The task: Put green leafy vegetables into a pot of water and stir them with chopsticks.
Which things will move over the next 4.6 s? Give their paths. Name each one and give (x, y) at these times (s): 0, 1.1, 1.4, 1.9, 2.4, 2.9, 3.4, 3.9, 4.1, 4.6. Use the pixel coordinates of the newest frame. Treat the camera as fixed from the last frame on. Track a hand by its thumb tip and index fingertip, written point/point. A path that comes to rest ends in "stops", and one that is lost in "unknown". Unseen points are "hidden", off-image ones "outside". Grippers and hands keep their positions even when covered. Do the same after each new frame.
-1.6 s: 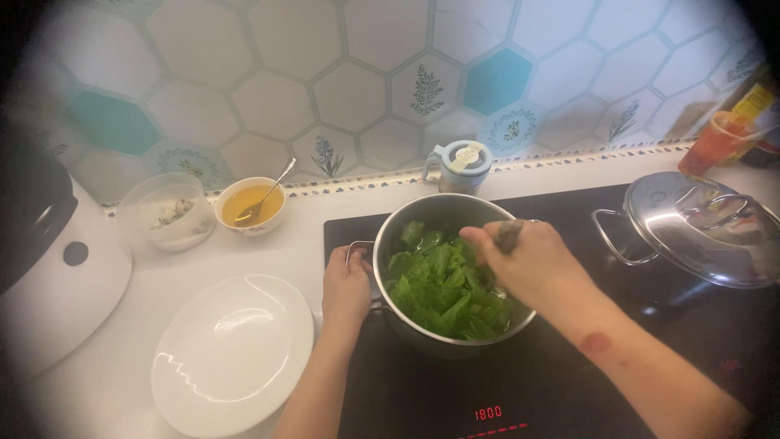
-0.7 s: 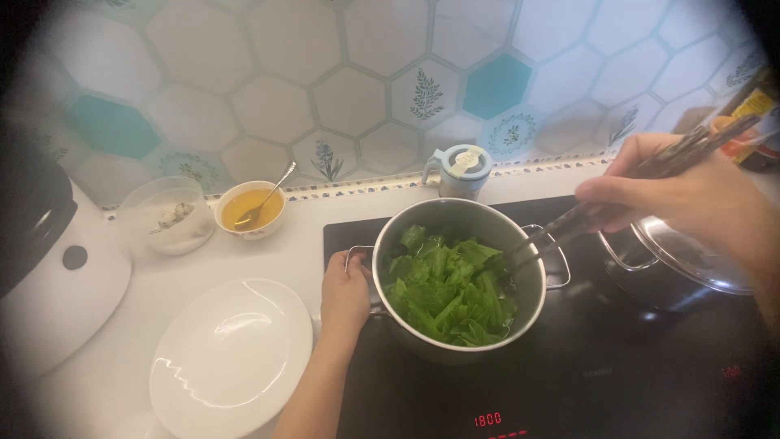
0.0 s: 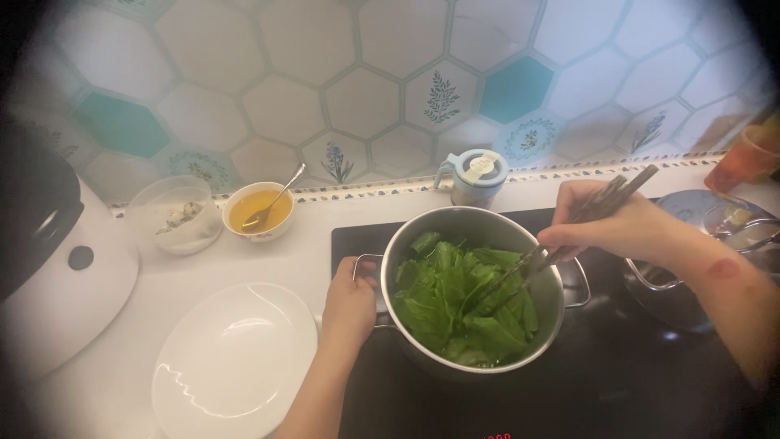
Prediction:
pair of dark wooden chopsticks: (561, 240) (569, 282) (592, 270) (560, 296) (525, 299) (555, 253) (599, 221) (531, 245) (547, 228) (531, 232)
left hand: (356, 283)/(368, 266) (356, 278)/(366, 269) (354, 278)/(365, 267) (355, 277)/(366, 268) (356, 278)/(367, 267) (361, 268)/(367, 267) stops
right hand: (548, 236)/(559, 235) (520, 275)/(539, 284) (573, 252)/(572, 264) (514, 299)/(532, 294) (486, 291)/(513, 301) (528, 239)/(537, 242) (556, 199)/(556, 219) (498, 246)/(506, 247) (509, 222)/(510, 222) (510, 223)/(511, 227)

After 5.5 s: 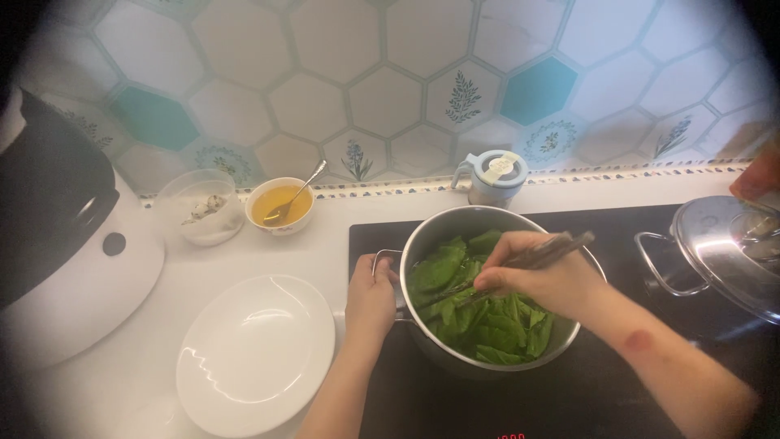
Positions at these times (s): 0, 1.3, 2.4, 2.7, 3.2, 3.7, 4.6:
pair of dark wooden chopsticks: (509, 268) (520, 260) (547, 258) (505, 295) (512, 285) (501, 320) (497, 287)
right hand: (485, 276)/(488, 276) (493, 264)/(494, 266) (512, 251)/(516, 258) (476, 299)/(490, 294) (497, 262)/(495, 276) (467, 314)/(487, 312) (468, 294)/(480, 290)

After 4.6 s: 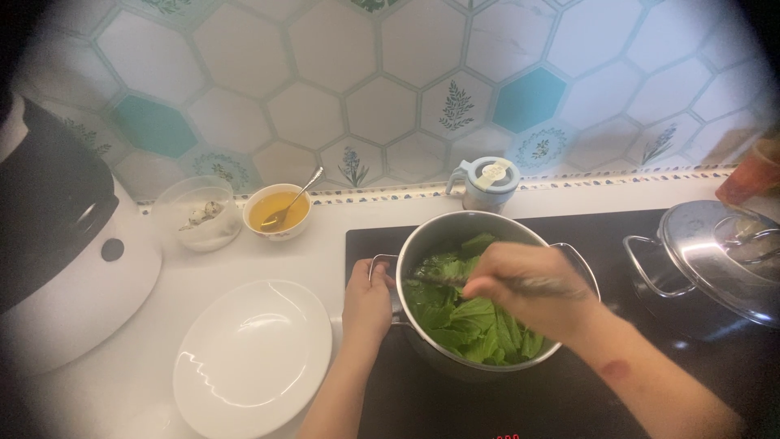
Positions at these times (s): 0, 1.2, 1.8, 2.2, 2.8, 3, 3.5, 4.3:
pair of dark wooden chopsticks: (494, 284) (525, 287) (547, 250) (538, 254) (541, 248) (580, 225) (592, 230) (607, 254)
right hand: (466, 291)/(477, 288) (493, 279)/(509, 278) (523, 233)/(519, 244) (507, 232)/(513, 246) (506, 230)/(509, 250) (548, 197)/(555, 231) (570, 197)/(573, 231) (624, 192)/(621, 231)

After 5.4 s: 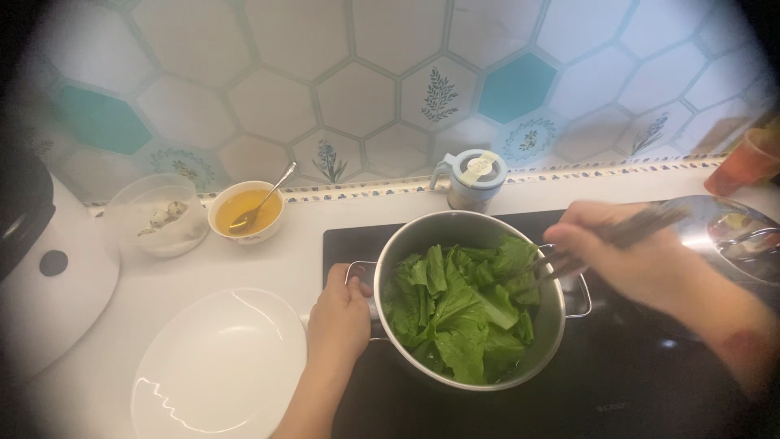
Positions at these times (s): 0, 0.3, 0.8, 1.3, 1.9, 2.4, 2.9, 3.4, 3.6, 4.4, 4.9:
pair of dark wooden chopsticks: (585, 248) (591, 267) (523, 323) (539, 294) (535, 272) (568, 264) (513, 288) (519, 288) (567, 250) (572, 266) (592, 260)
right hand: (555, 231)/(553, 243) (559, 255)/(557, 268) (485, 314)/(511, 314) (504, 279)/(525, 286) (503, 261)/(512, 265) (536, 220)/(554, 245) (477, 280)/(502, 281) (491, 274)/(514, 276) (532, 237)/(540, 241) (544, 253)/(557, 261) (561, 235)/(563, 259)

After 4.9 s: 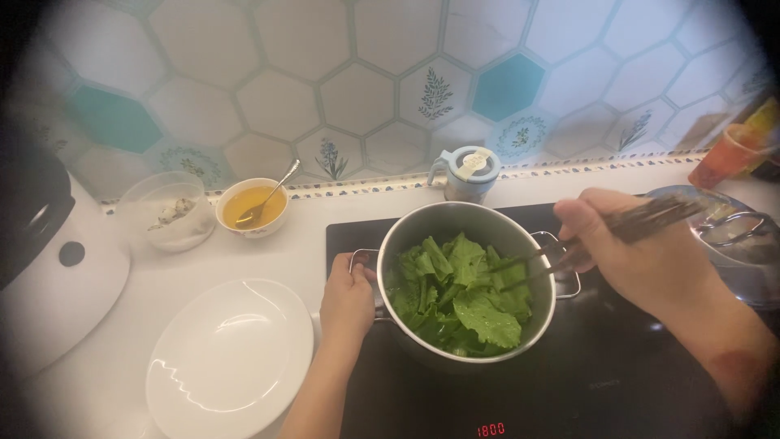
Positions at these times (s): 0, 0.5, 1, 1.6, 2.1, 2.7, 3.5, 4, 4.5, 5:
pair of dark wooden chopsticks: (585, 241) (551, 262) (531, 284) (579, 239) (513, 283) (486, 298) (463, 322) (494, 265) (495, 243) (489, 252)
right hand: (556, 219)/(559, 242) (514, 246)/(517, 267) (495, 280)/(515, 284) (549, 209)/(564, 238) (500, 297)/(500, 289) (465, 307)/(472, 306) (438, 339)/(458, 329) (471, 267)/(476, 264) (471, 240)/(483, 244) (457, 255)/(462, 259)

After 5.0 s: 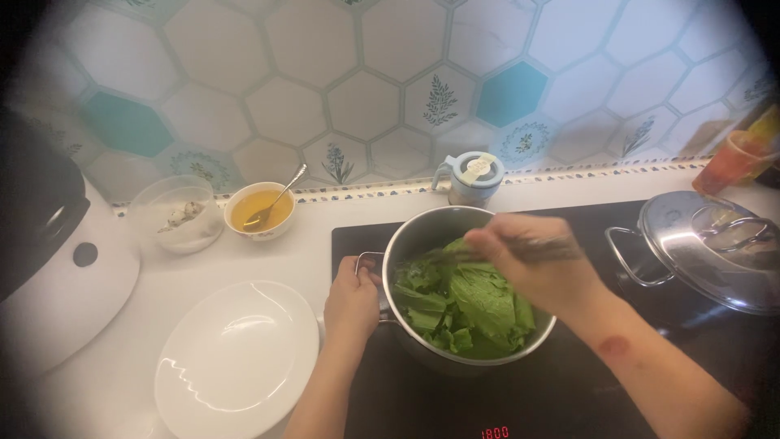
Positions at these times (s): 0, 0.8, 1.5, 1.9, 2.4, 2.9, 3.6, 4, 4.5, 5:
pair of dark wooden chopsticks: (494, 254) (521, 264) (505, 264) (537, 239) (557, 229) (565, 227) (527, 239) (562, 238) (544, 246) (515, 285)
right hand: (462, 256)/(467, 261) (487, 252)/(508, 259) (476, 261)/(481, 264) (513, 214)/(527, 227) (534, 202)/(535, 223) (543, 201)/(546, 225) (511, 242)/(515, 237) (551, 237)/(547, 233) (541, 234)/(537, 237) (498, 286)/(501, 278)

